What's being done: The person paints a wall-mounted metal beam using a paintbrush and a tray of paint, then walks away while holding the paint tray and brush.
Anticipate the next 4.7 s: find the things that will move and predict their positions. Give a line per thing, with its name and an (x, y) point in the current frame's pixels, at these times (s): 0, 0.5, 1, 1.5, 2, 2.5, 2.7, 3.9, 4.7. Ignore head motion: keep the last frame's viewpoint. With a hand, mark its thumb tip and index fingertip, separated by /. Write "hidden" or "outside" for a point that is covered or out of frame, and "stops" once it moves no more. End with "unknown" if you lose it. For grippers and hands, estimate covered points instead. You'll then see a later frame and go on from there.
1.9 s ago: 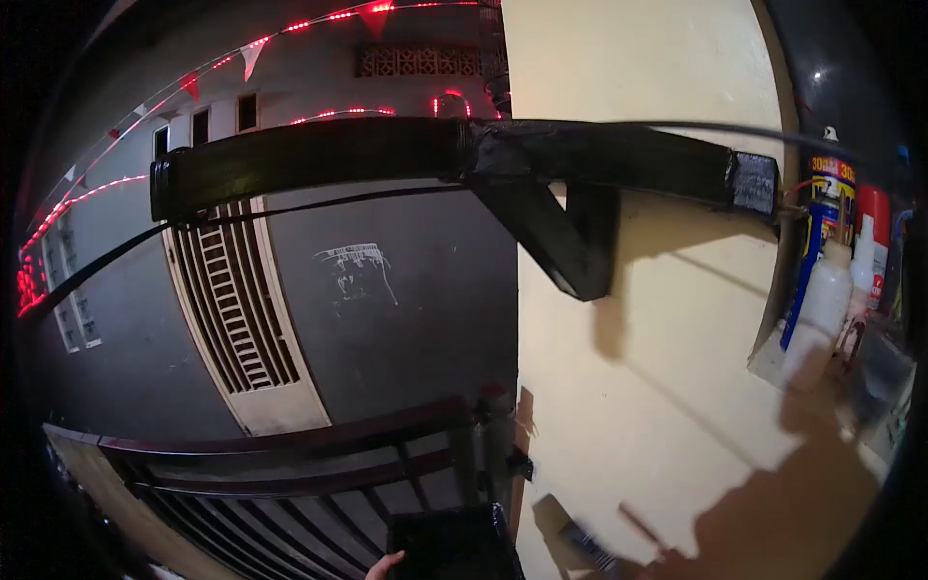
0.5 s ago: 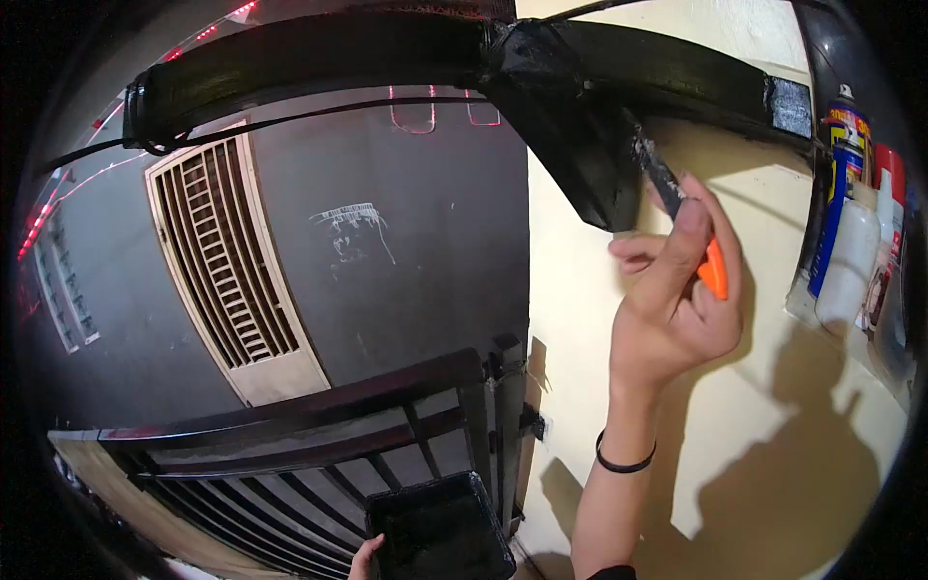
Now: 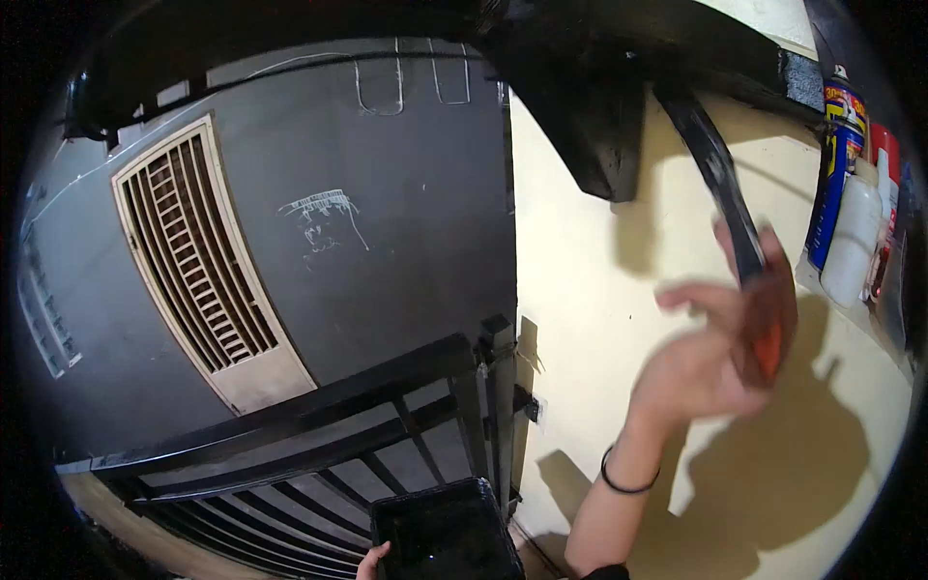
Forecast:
paintbrush with orange-tipped handle: (729, 210) outside hidden hidden hidden hidden hidden hidden hidden
right hand: (744, 286)/(736, 259) outside unknown

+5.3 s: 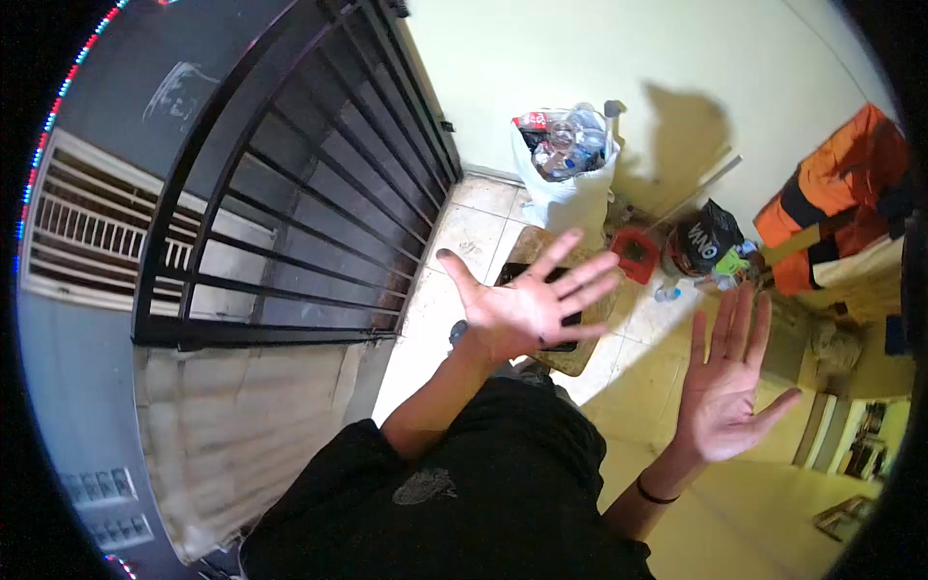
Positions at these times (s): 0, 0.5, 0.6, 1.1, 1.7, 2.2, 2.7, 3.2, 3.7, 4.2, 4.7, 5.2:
left hand: (438, 253)/(580, 232) (618, 393)/(666, 319) (641, 389)/(668, 319) (631, 326)/(618, 273) unknown
right hand: (806, 379)/(758, 291) (683, 445)/(634, 277) (659, 461)/(670, 289) (648, 477)/(692, 319) (747, 469)/(785, 346) (755, 458)/(780, 350) (751, 468)/(779, 362) (757, 480)/(789, 378) (760, 488)/(795, 392) (761, 478)/(792, 386) unknown

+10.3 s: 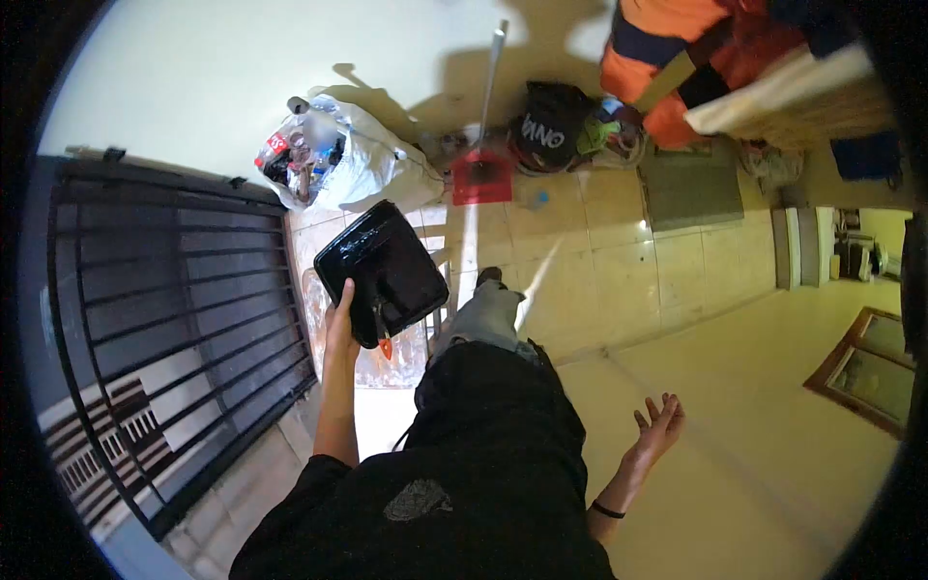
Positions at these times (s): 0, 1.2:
black plastic paint tray: (381, 273) (382, 368)
paintbrush with orange-tipped handle: (378, 322) (431, 392)
left hand: (350, 285)/(359, 284) (378, 416)/(392, 393)
right hand: (676, 402)/(674, 397) (596, 161)/(600, 166)

